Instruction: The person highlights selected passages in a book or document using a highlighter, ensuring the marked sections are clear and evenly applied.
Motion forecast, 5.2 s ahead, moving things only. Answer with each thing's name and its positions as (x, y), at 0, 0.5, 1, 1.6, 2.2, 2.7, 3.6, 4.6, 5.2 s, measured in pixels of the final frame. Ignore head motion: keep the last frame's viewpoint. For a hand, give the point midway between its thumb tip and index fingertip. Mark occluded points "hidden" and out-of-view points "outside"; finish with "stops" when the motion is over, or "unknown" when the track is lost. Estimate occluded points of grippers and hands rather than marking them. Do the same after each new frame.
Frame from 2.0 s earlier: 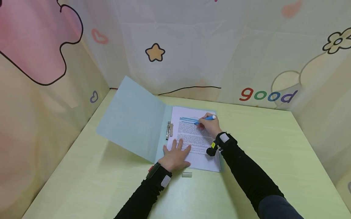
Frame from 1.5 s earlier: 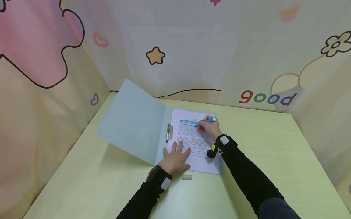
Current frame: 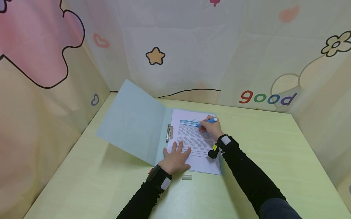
blue highlighter: (207, 122) (207, 123) (208, 123) (209, 123) (210, 123) (210, 123) (212, 123) stops

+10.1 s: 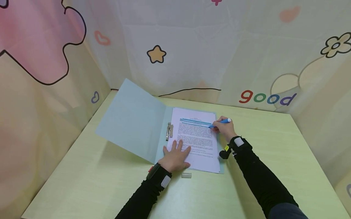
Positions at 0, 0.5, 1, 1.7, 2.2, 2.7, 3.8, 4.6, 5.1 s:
blue highlighter: (220, 123) (221, 123) (222, 119) (191, 119) (190, 119) (188, 119) (190, 119) (192, 119) (193, 119)
right hand: (214, 123) (216, 123) (215, 116) (187, 118) (186, 119) (185, 119) (186, 120) (188, 120) (189, 120)

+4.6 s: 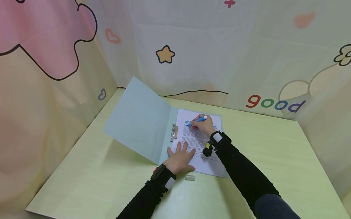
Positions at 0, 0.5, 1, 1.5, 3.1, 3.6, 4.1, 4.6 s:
blue highlighter: (197, 121) (199, 121) (200, 122) (201, 121) (204, 122) stops
right hand: (193, 121) (195, 122) (195, 122) (196, 122) (199, 123) stops

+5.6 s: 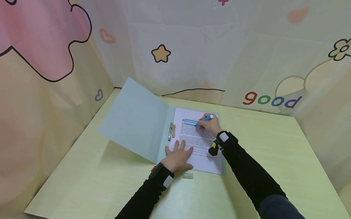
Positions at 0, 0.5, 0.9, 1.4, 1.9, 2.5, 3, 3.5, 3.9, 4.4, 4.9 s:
blue highlighter: (205, 121) (205, 121) (206, 121) (206, 122) (207, 122) (209, 121) (210, 121) (211, 122) stops
right hand: (200, 122) (200, 122) (201, 122) (202, 122) (203, 122) (204, 122) (205, 122) (206, 122) stops

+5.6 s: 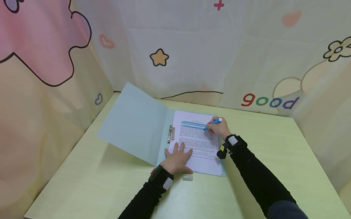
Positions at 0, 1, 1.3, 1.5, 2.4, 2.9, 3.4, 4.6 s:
blue highlighter: (213, 124) (215, 124) (215, 124) (216, 124) (217, 124) (217, 124) (218, 125) (220, 125)

